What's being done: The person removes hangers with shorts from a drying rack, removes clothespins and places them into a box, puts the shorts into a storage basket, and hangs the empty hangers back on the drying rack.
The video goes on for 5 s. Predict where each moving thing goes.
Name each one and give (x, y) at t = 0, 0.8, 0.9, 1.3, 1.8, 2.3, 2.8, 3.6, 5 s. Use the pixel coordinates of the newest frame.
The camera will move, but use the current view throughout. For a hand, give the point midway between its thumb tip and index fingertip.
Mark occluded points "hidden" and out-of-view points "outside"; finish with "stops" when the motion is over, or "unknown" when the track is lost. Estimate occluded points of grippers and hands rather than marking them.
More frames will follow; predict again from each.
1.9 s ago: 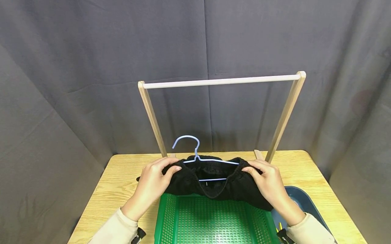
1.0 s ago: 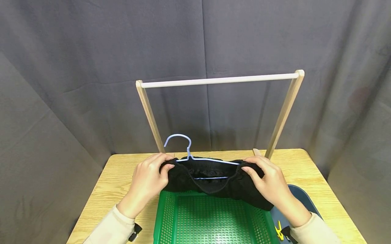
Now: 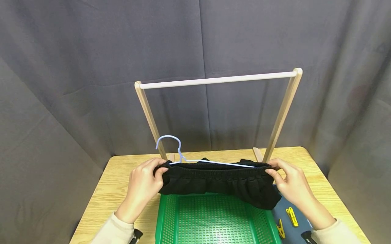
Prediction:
black shorts: (219, 182) (218, 183) (218, 183) (216, 184) (217, 186) (218, 187) (218, 189) stops
light blue wire hanger: (186, 161) (184, 162) (184, 162) (184, 162) (187, 165) (190, 165) (192, 167) (199, 168) (204, 169)
left hand: (168, 163) (168, 165) (168, 165) (168, 164) (170, 165) (174, 166) (177, 168) (182, 167) (187, 167)
right hand: (264, 166) (261, 172) (259, 174) (253, 183) (245, 194) (240, 201) (242, 201) (233, 195) (226, 167)

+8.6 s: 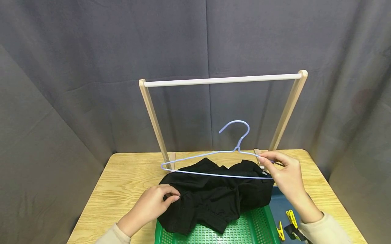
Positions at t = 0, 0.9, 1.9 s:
left hand: (182, 192) (163, 153) unknown

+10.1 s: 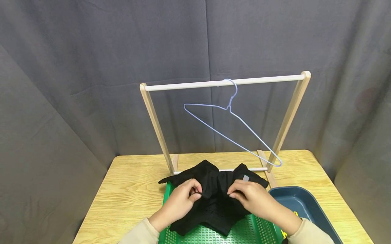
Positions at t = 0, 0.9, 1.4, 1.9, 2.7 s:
left hand: (201, 189) (204, 173) (200, 172) (201, 167) unknown
right hand: (229, 191) (219, 177) (221, 171) (223, 167) unknown

